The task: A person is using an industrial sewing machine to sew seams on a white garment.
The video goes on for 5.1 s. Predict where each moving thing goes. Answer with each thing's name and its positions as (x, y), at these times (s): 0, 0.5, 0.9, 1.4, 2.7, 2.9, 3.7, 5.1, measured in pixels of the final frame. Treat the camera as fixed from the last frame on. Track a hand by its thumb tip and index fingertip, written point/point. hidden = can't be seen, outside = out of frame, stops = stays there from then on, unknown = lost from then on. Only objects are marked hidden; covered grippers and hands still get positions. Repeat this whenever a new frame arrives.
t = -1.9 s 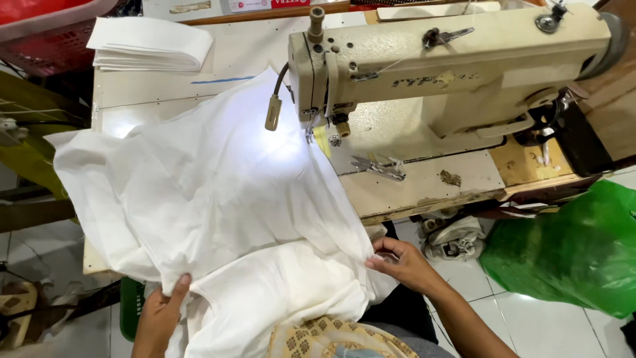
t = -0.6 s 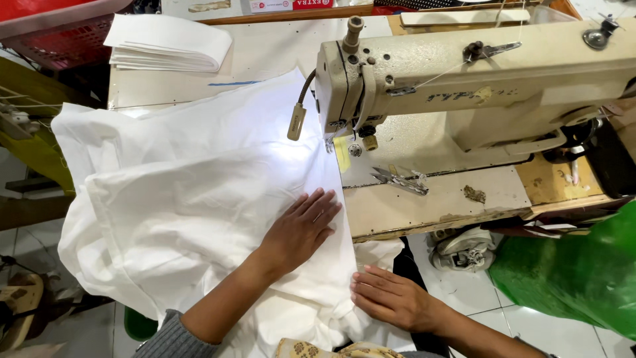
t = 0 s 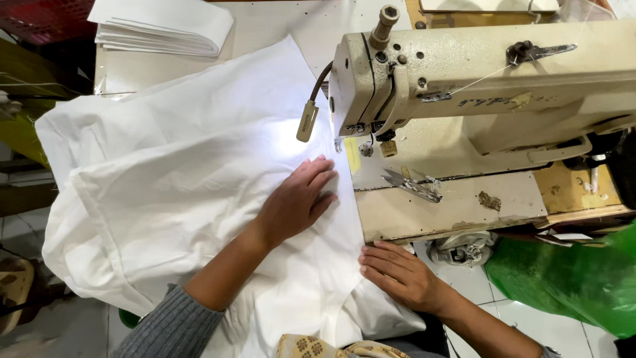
white garment: (204, 184) (210, 167) (201, 151) (202, 149) (216, 165) (212, 160) (199, 145) (214, 159)
left hand: (334, 195)/(335, 175) (329, 165)/(328, 142) (324, 136)/(322, 116) (318, 112)/(323, 98) (338, 224)/(346, 203) (339, 221)/(348, 197) (326, 174)/(335, 161) (324, 208)/(324, 201)
right hand: (375, 278)/(362, 270) (363, 236)/(353, 228) (358, 211)/(347, 202) (355, 192)/(346, 184) (362, 219)/(346, 207) (362, 214)/(346, 203) (349, 176)/(339, 167) (354, 226)/(350, 219)

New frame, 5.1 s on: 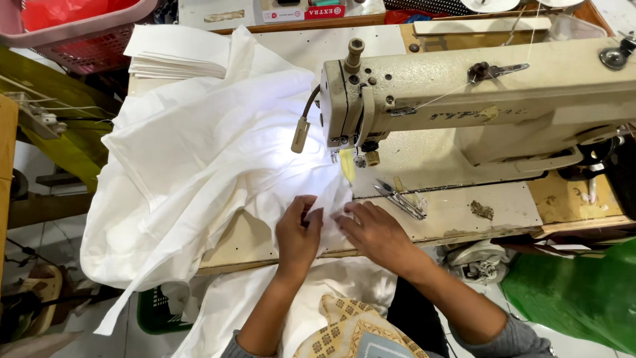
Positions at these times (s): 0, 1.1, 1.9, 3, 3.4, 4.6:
white garment: (219, 164) (220, 162) (218, 156) (206, 156) (199, 150) (195, 144)
left hand: (316, 209)/(316, 203) (352, 224)/(355, 219) (355, 231)/(360, 222) (333, 232)/(343, 223) (320, 199)/(336, 197) (319, 165)/(329, 166)
right hand: (344, 227)/(340, 220) (365, 224)/(364, 205) (365, 227)/(355, 220) (350, 221)/(342, 215) (347, 200)/(338, 193) (527, 173)/(538, 159)

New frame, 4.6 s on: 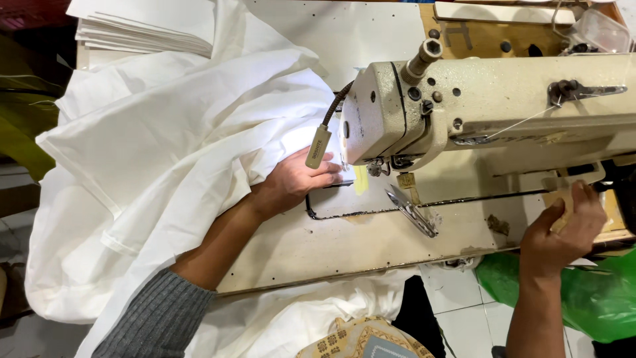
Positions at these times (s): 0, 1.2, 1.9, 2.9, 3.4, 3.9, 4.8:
white garment: (174, 149) (165, 155) (158, 167) (158, 171) (161, 165) (156, 165) (161, 172)
metal thread snips: (412, 212) (397, 201) (347, 200) (410, 215) (410, 215) (410, 215) (321, 178)
left hand: (328, 175)/(339, 177) (323, 155)/(330, 145) (292, 153)/(296, 159) (305, 165)/(306, 167) (313, 165)/(307, 159) (294, 151)/(296, 152) (306, 173)/(306, 168)
right hand: (565, 200)/(578, 186) (405, 215)/(402, 203) (348, 213)/(353, 192) (583, 170)/(567, 178) outside outside/(628, 185) (322, 190)/(326, 172)

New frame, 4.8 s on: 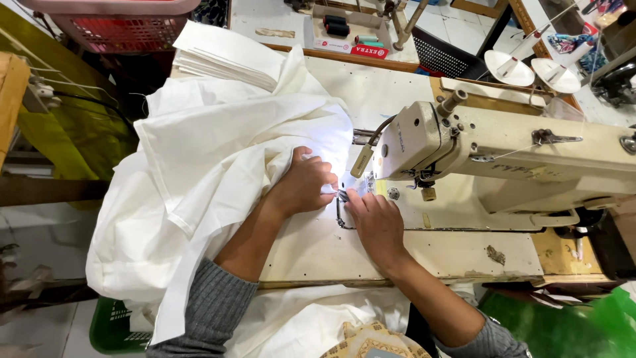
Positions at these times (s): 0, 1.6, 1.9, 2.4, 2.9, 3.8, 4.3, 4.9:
white garment: (214, 174) (258, 259) (260, 305) (153, 319) (249, 284) (291, 269) (291, 273) (283, 304)
metal thread snips: (345, 198) hidden hidden (424, 212) stops
left hand: (333, 192)/(332, 188) (243, 340)/(272, 356) (59, 245)/(132, 143) unknown

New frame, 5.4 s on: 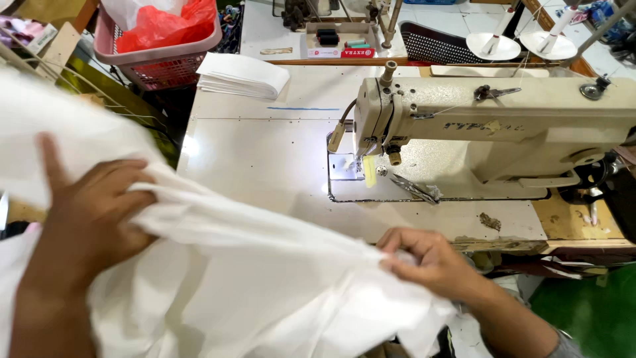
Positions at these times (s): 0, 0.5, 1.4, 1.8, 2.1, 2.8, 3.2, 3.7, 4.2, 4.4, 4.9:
white garment: (229, 268) (264, 232) (255, 221) (254, 220) (253, 224) (255, 225) (250, 225) stops
left hand: (163, 218)/(144, 213) (328, 210)/(338, 190) (359, 208)/(353, 211) (359, 220)/(350, 213) (354, 223)/(350, 223) (358, 228)/(356, 225) (367, 236)/(358, 237) (365, 237)/(353, 242) (364, 244)/(354, 243) (361, 244)/(353, 241) (360, 238)/(352, 240)
right hand: (386, 265)/(391, 267) (394, 223)/(394, 221) (379, 215)/(380, 213) (373, 209)/(374, 205) (375, 228)/(378, 224) (382, 225)/(380, 226) (376, 238)/(378, 235) (378, 240)/(386, 240) (374, 246)/(379, 244) stops

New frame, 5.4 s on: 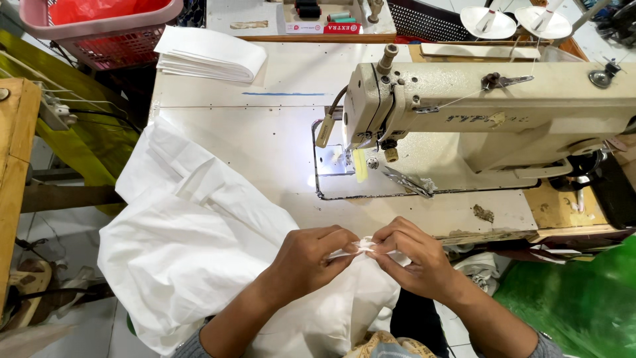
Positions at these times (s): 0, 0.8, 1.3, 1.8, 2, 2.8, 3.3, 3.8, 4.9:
white garment: (224, 244) (224, 239) (225, 238) (226, 237) (225, 237) (229, 254) (232, 203) (252, 171) (250, 166)
left hand: (354, 250)/(349, 250) (353, 245)/(349, 246) (355, 240)/(349, 240) (346, 251)/(331, 243) (342, 242)/(328, 239) (230, 166)/(226, 168) (329, 156)/(319, 156) (338, 140)/(339, 135) (342, 129)/(342, 129)
right hand: (372, 254)/(382, 253) (373, 243)/(377, 243) (376, 239)/(361, 221) (367, 240)/(371, 240) (367, 240)/(370, 237) (255, 214)/(257, 217) (348, 197)/(345, 194) (351, 195)/(345, 177) (368, 210)/(349, 181)

